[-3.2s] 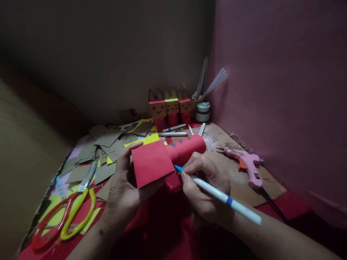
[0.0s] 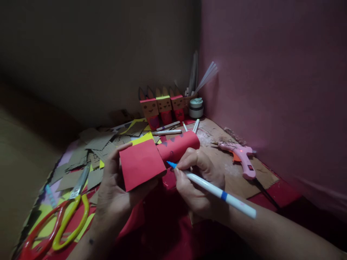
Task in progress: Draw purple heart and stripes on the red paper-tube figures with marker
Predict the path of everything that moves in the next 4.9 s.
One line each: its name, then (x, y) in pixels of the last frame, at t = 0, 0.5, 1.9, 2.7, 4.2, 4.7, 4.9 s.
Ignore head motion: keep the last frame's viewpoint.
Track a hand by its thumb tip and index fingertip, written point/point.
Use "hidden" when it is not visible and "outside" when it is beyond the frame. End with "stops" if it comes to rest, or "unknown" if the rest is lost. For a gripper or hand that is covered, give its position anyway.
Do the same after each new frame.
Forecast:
white marker with blue tip: (212, 189) (211, 189) (213, 184) (216, 181) (215, 185) (211, 189) (214, 186)
right hand: (179, 170)/(182, 175) (179, 174)/(184, 179) (181, 167)/(185, 171) (184, 166)/(188, 167) (183, 168)/(186, 170) (180, 172)/(183, 176) (182, 170)/(185, 174)

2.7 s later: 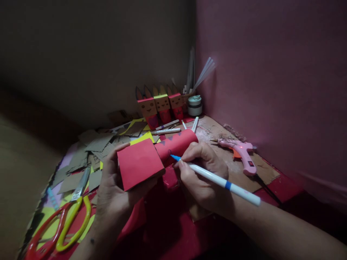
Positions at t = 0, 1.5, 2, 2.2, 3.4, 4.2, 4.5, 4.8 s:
white marker with blue tip: (215, 178) (215, 182) (210, 186) (213, 183) (214, 182) (216, 180) stops
right hand: (182, 164)/(187, 165) (182, 166)/(185, 168) (179, 171)/(181, 174) (181, 169)/(183, 172) (181, 167)/(185, 171) (182, 165)/(186, 168) (183, 163)/(186, 166) (183, 161)/(187, 166)

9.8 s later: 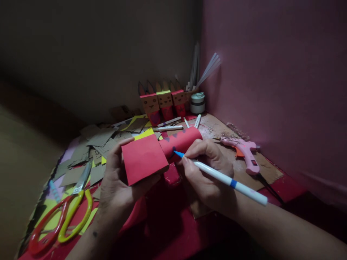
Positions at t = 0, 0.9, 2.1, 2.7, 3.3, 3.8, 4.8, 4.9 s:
right hand: (185, 162)/(190, 166) (182, 165)/(187, 170) (183, 170)/(187, 173) (181, 167)/(186, 171) (181, 169)/(186, 173) (186, 159)/(196, 164) (182, 158)/(191, 162) (182, 158)/(190, 162)

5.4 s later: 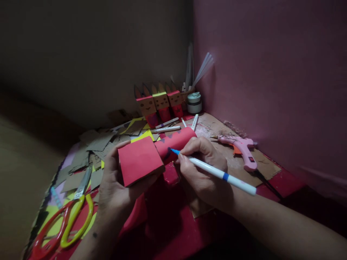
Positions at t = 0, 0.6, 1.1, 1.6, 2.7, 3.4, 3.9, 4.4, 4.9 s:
white marker with blue tip: (213, 170) (214, 173) (219, 172) (219, 175) (211, 172) (213, 176) stops
right hand: (180, 157)/(186, 162) (180, 163)/(186, 165) (182, 159)/(190, 164) (186, 153)/(186, 154) (181, 157)/(178, 163) (181, 157)/(178, 165) (180, 155)/(177, 164) (182, 159)/(178, 166) (181, 158)/(177, 165)

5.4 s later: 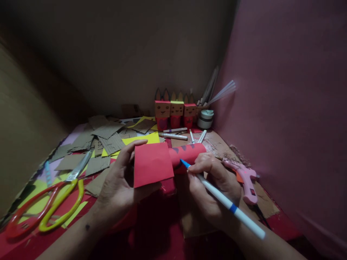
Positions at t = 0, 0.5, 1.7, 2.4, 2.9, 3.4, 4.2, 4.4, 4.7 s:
white marker with blue tip: (223, 199) (223, 198) (227, 197) (240, 192) (226, 162) (213, 160) (213, 168) stops
left hand: (163, 182)/(146, 142) (164, 182)/(147, 142) (163, 184)/(146, 143) (161, 179)/(145, 140) (156, 174)/(144, 138) (151, 175)/(144, 133) (148, 176)/(146, 137) (148, 178)/(148, 138) (150, 175)/(146, 131)
right hand: (192, 171)/(191, 177) (192, 172)/(191, 176) (194, 173)/(194, 177) (205, 165)/(206, 164) (204, 151)/(208, 139) (192, 158)/(192, 145) (191, 163)/(193, 147) (193, 166)/(195, 147) (194, 165)/(196, 144)

